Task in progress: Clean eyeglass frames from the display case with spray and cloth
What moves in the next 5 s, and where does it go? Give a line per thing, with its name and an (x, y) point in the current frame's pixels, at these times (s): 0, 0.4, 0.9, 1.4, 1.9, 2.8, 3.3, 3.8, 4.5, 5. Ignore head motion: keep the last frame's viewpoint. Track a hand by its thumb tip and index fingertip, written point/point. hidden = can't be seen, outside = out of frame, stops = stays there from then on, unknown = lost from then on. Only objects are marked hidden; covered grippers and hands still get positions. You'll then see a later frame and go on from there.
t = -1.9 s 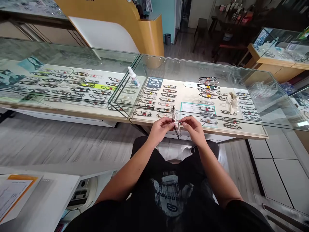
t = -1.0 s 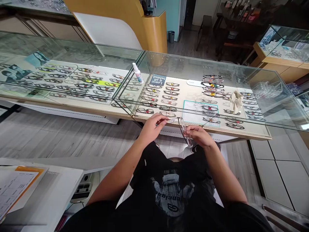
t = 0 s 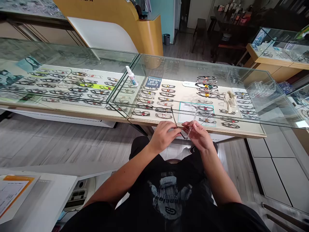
thin-rimmed eyeglasses: (190, 129) (193, 129) (207, 128) (214, 132) (205, 127) (183, 131) (189, 131) (182, 133) (176, 136) (183, 129)
small white spray bottle: (132, 77) (132, 77) (132, 77) (130, 74) (127, 87) (145, 128) (153, 125) (152, 125) (166, 126) (168, 135)
left hand: (181, 134)/(181, 132) (182, 136)/(182, 134) (132, 87)/(125, 81) (137, 77)/(130, 72) (130, 80)/(130, 85) (135, 107)/(148, 129) (154, 120)/(158, 120) (145, 109)/(152, 131) (173, 122)/(163, 131) (176, 134)/(163, 140)
right hand: (193, 124)/(191, 127) (198, 125)/(196, 127) (209, 130)/(208, 131) (218, 132)/(217, 133) (209, 129)/(209, 130) (185, 131)/(187, 133) (192, 129)/(193, 132) (185, 133)/(186, 135) (179, 135)/(180, 138) (185, 128)/(186, 131)

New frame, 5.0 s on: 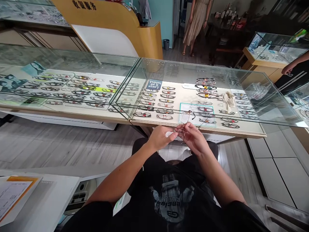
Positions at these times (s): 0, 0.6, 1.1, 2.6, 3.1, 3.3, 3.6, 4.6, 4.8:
thin-rimmed eyeglasses: (184, 128) (196, 125) (205, 125) (251, 142) (229, 139) (219, 135) (200, 131) (194, 129) (196, 129)
small white spray bottle: (169, 134) (134, 87) (131, 86) (136, 89) stops
cream cleaning cloth: (229, 101) (229, 101) (229, 101) (224, 101) (204, 117) (184, 127) (176, 131) (156, 141) (156, 142)
left hand: (177, 132)/(165, 139) (143, 89)/(138, 89) (138, 92)/(132, 86) (227, 101)/(226, 98) (210, 110)/(204, 113) (193, 120)/(183, 123) unknown
right hand: (186, 126)/(187, 130) (199, 125)/(200, 129) (209, 126)/(208, 129) (256, 143)/(254, 146) (237, 137)/(236, 139) (226, 133)/(226, 136) (205, 128)/(205, 131) (197, 129)/(198, 132) (198, 129)/(198, 132)

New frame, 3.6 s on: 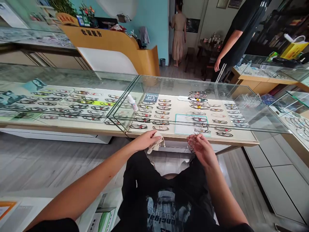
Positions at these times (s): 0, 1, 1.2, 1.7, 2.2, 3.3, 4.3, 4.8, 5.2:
thin-rimmed eyeglasses: (194, 140) (188, 139) (189, 139) (187, 140) (183, 140) (178, 147) (176, 147) (174, 146) (174, 149)
cream cleaning cloth: (172, 141) (152, 153) (152, 153) (155, 144) (162, 142) (171, 141) (172, 141) (175, 138) (174, 141)
right hand: (198, 138)/(199, 140) (191, 138)/(192, 141) (191, 139)/(192, 141) (189, 140)/(190, 142) (186, 140)/(187, 143) (180, 146)/(180, 149) (176, 148)/(175, 150) (175, 147)/(174, 149) (174, 149)/(172, 151)

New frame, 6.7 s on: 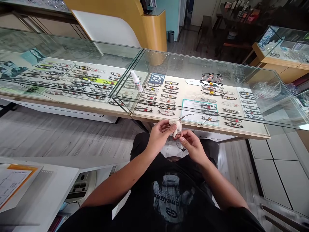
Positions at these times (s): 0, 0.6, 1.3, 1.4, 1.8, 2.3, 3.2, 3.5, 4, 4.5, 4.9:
cream cleaning cloth: (176, 128) (183, 126) (174, 124) (175, 124) (177, 125) (181, 125) (182, 124) (183, 124) (177, 123) (177, 126) (177, 129)
left hand: (177, 126)/(174, 126) (178, 125)/(179, 128) (171, 121)/(172, 120) (173, 122)/(174, 120) (181, 123)/(176, 122) (181, 122)/(178, 128) (179, 120)/(179, 128) (185, 129)/(180, 126) (175, 118)/(176, 122) (177, 124)/(171, 127) (168, 122)/(172, 125)
right hand: (181, 138)/(179, 139) (179, 138)/(177, 138) (182, 133)/(182, 136) (181, 133)/(181, 135) (180, 134)/(179, 137) (180, 135)/(177, 136) (181, 134)/(178, 136) (183, 133)/(179, 134) (186, 132)/(184, 135) stops

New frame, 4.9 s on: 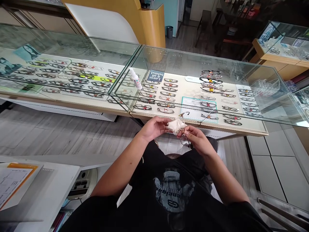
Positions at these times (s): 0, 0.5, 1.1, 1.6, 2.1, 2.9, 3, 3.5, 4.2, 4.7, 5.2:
cream cleaning cloth: (176, 126) (177, 129) (179, 128) (177, 124) (179, 124) (178, 123) (180, 122) (181, 120) (182, 120) (183, 121) (180, 121)
left hand: (168, 120)/(172, 123) (178, 122)/(177, 124) (180, 125)/(180, 126) (180, 125)/(180, 125) (182, 128)/(179, 126) (178, 118)/(179, 125) (179, 121)/(180, 123) (182, 122)/(182, 121) (184, 117)/(180, 121) (181, 113)/(180, 122) (185, 121)/(177, 121)
right hand: (184, 131)/(183, 134) (181, 133)/(179, 135) (181, 134)/(179, 135) (183, 132)/(181, 135) (181, 132)/(177, 134) (180, 131)/(177, 133) (182, 130)/(179, 132) (183, 128)/(181, 130) (183, 127)/(178, 128) stops

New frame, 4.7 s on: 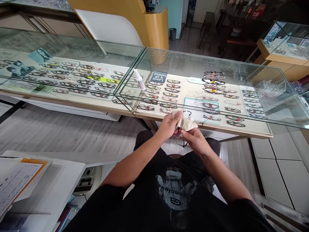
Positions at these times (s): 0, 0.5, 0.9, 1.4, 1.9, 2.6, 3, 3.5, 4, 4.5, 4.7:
thin-rimmed eyeglasses: (182, 130) (184, 128) (184, 128) (181, 129) (187, 128) (186, 127) (188, 128) (185, 128) (187, 127) stops
cream cleaning cloth: (184, 121) (181, 121) (182, 121) (179, 120) (173, 129) (180, 133) (182, 133) (180, 132) (182, 131) stops
left hand: (183, 113)/(181, 122) (186, 121)/(179, 121) (183, 122)/(182, 121) (176, 112)/(178, 122) (167, 121)/(172, 128) (184, 125)/(185, 131) (186, 128)/(186, 132) (185, 124)/(186, 130) (187, 126)/(189, 125) (189, 130)/(190, 128) (191, 131)/(189, 128)
right hand: (182, 129)/(178, 131) (183, 128)/(178, 129) (184, 129)/(181, 131) (182, 130)/(179, 132) (191, 125)/(190, 126) (187, 125)/(186, 126) (189, 124)/(189, 125) (186, 125)/(186, 127) (187, 125)/(188, 127) (191, 122)/(192, 125) (190, 124)/(191, 126)

